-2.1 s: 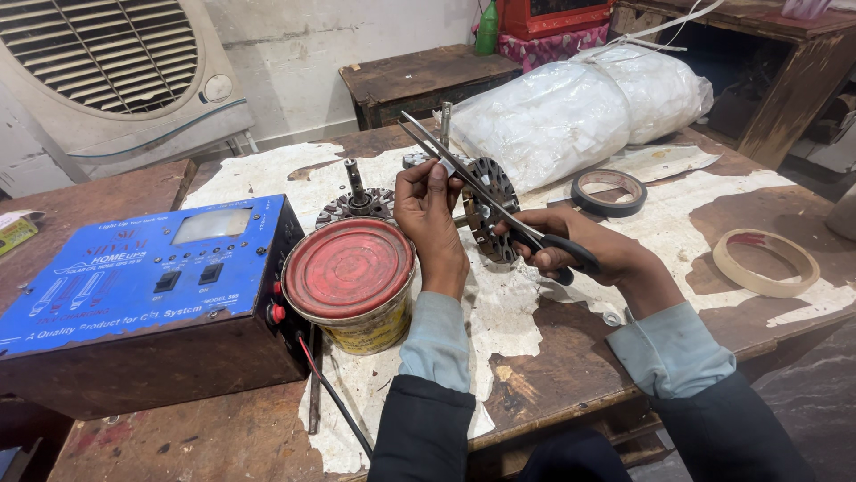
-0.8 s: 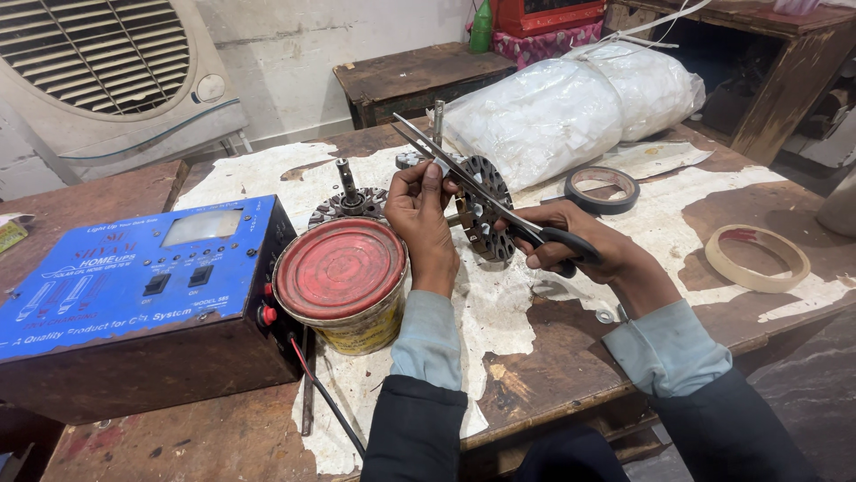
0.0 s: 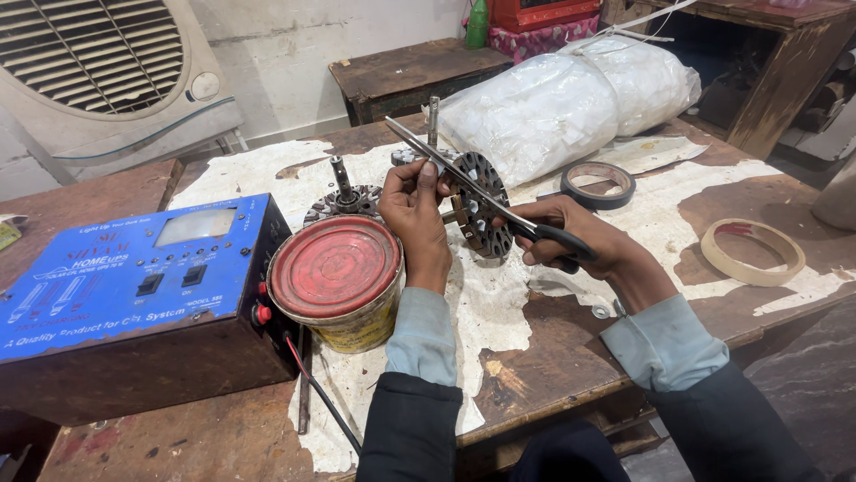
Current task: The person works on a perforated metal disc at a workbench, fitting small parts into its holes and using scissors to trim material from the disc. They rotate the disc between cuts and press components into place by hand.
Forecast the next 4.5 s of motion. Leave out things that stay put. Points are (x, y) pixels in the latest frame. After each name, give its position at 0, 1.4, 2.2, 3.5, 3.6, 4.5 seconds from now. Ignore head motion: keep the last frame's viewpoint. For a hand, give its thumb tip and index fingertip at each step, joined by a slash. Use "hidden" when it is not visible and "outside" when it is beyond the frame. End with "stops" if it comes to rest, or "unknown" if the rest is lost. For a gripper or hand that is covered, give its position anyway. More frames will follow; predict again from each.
dark perforated metal disc with shaft: (481, 205) (481, 204) (480, 206) (482, 224) (483, 223) (479, 214)
black-handled scissors: (508, 216) (511, 209) (548, 232) (538, 254) stops
small white insulation piece: (439, 167) (443, 161) (434, 161) (463, 165) (463, 168) (475, 179)
left hand: (432, 164)/(430, 166) (441, 163)/(438, 159) (428, 161)/(432, 157) (457, 175)/(457, 164) (461, 172)/(459, 165) (438, 176)/(455, 174)
right hand: (530, 258)/(497, 229) (506, 246)/(498, 202) (552, 248)/(550, 237) (471, 172)/(464, 160) (473, 175)/(468, 164) (481, 177)/(480, 171)

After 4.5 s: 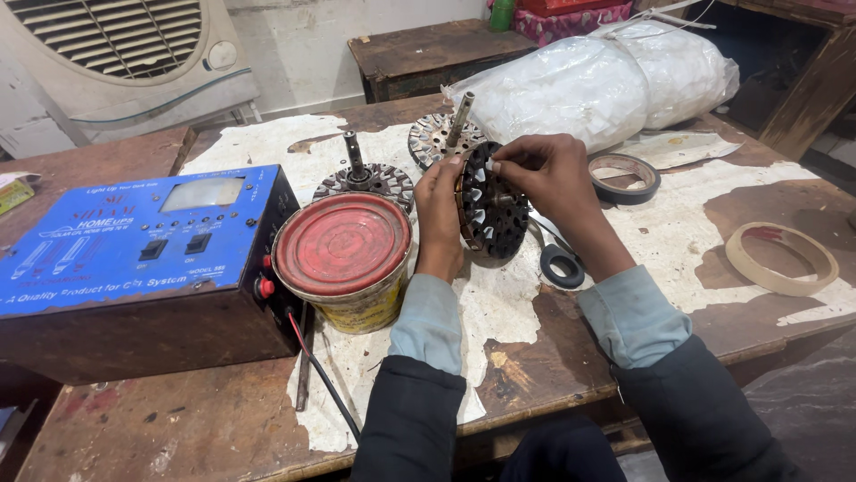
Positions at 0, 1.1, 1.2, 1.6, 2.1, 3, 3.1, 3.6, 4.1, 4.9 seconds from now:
dark perforated metal disc with shaft: (492, 202) (505, 202) (506, 203) (507, 203) (502, 204) (498, 207) (498, 207) (504, 222) stops
left hand: (453, 161)/(471, 160) (465, 163)/(478, 157) (464, 164)/(478, 155) (490, 164)/(478, 151) (474, 167)/(474, 153) (488, 166)/(476, 179) (487, 165)/(477, 177) (471, 174)/(484, 177) stops
right hand: (497, 165)/(497, 158) (501, 163)/(503, 155) (495, 162)/(501, 157) (506, 142)/(492, 136) (495, 164)/(486, 144) (497, 170)/(477, 145) (499, 171)/(478, 146) (502, 172)/(474, 158) (500, 173)/(482, 156) (501, 177)/(484, 158)

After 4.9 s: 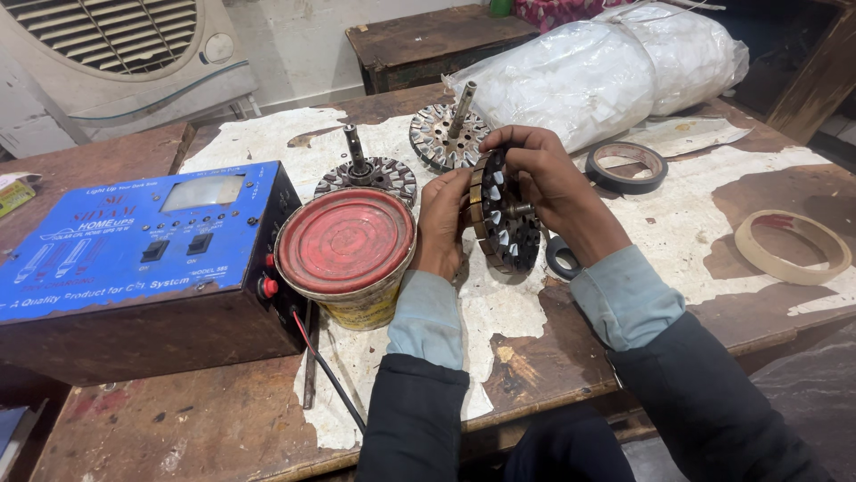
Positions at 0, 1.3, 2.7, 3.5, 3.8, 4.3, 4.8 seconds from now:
dark perforated metal disc with shaft: (504, 212) (524, 217) (498, 203) (495, 201) (474, 187) stops
black-handled scissors: (555, 246) (555, 246) (568, 237) (588, 210) (608, 211) (612, 195) (608, 173)
left hand: (470, 169)/(486, 173) (488, 181)/(499, 174) (461, 160)/(461, 154) (458, 154)/(455, 157) (437, 147)/(440, 160) (438, 149)/(447, 167) (443, 148)/(451, 165)
right hand: (505, 167)/(486, 149) (523, 177)/(508, 150) (538, 171)/(545, 177) (522, 148)/(526, 146) (502, 178)/(522, 187) (493, 173)/(514, 181) (486, 162)/(510, 141)

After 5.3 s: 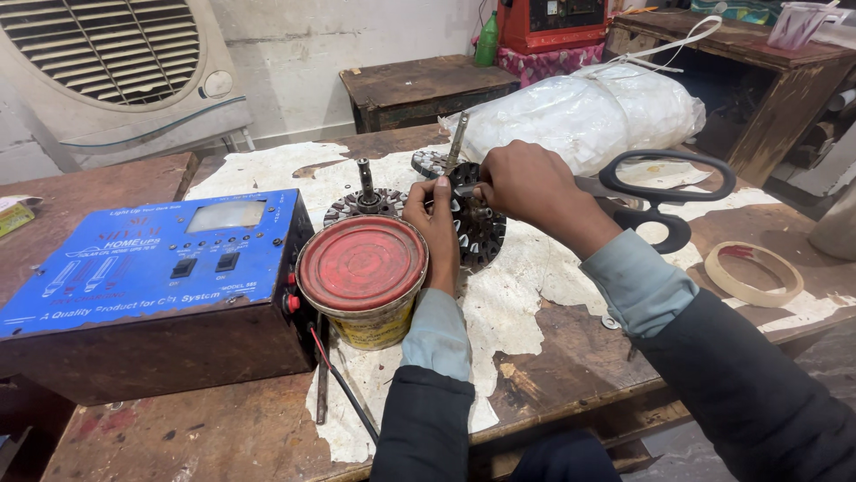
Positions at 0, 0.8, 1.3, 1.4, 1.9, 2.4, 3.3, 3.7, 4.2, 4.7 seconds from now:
black-handled scissors: (595, 205) (588, 200) (577, 196) (575, 199) (578, 208) (587, 206) (595, 202) (612, 214) (597, 211) (596, 209)
left hand: (443, 179)/(447, 190) (445, 179)/(449, 188) (441, 179)/(445, 188) (440, 177)/(444, 184) (446, 179)/(448, 185) (449, 176)/(451, 180) (449, 177)/(451, 180) (451, 174)/(453, 180) stops
right hand: (482, 192)/(491, 189) (474, 193)/(488, 190) (487, 194)/(490, 190) (488, 195)/(489, 189) (475, 196)/(493, 197) (497, 199)/(491, 192) (505, 194)/(504, 193) (504, 195)/(506, 188) (506, 200)/(507, 193) (502, 192)/(503, 193)

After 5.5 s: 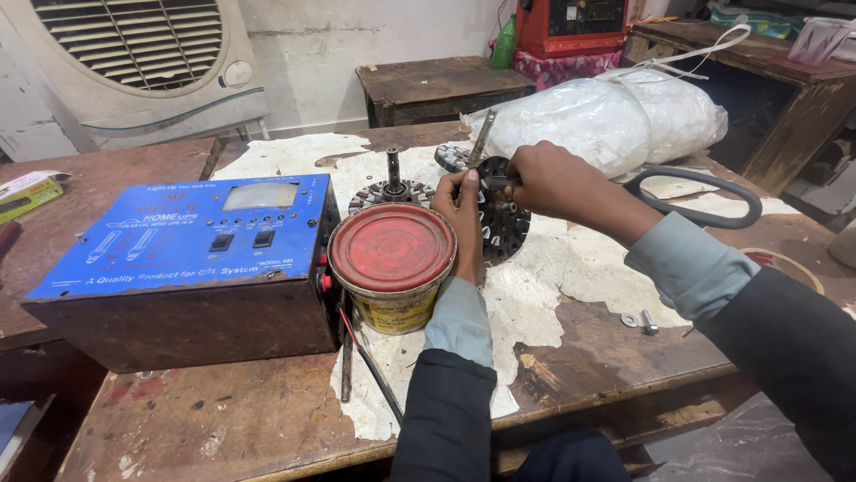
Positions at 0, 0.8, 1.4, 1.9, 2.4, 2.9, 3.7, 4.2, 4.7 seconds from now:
black-handled scissors: (615, 204) (614, 199) (610, 200) (606, 196) (627, 218) (617, 253) (617, 273) stops
left hand: (473, 172)/(476, 177) (476, 169)/(479, 174) (475, 169)/(477, 174) (475, 167)/(477, 172) (477, 169)/(481, 176) (453, 176)/(457, 172) (461, 185)/(453, 180) (462, 184)/(451, 177) (466, 190)/(450, 180)
right hand: (512, 189)/(517, 185) (519, 195)/(525, 188) (513, 188)/(519, 191) (511, 190)/(519, 194) (530, 194)/(527, 183) (539, 169)/(532, 154) (484, 188)/(489, 158) stops

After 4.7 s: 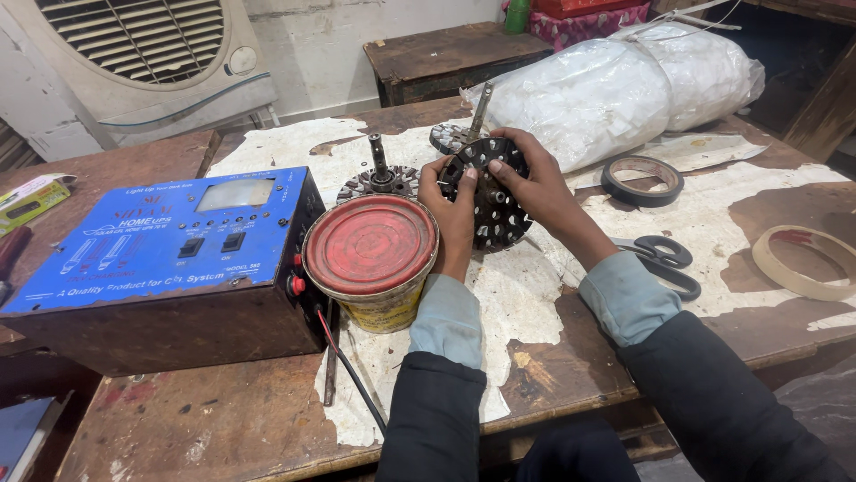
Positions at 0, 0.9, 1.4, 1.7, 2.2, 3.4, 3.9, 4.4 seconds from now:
dark perforated metal disc with shaft: (491, 194) (490, 193) (488, 193) (486, 194) (491, 192) (499, 195) (532, 200) (552, 204)
left hand: (472, 170)/(455, 161) (458, 168)/(456, 160) (464, 166)/(455, 160) (464, 167)/(456, 160) (443, 162)/(459, 155) (451, 167)/(465, 162) (525, 194)/(523, 169) (547, 203)/(557, 182)
right hand: (490, 166)/(494, 135) (483, 168)/(494, 135) (477, 173)/(494, 139) (476, 172)/(495, 137) (494, 155)/(495, 138) (516, 143)/(512, 144) (565, 120)/(526, 144) (576, 117)/(554, 149)

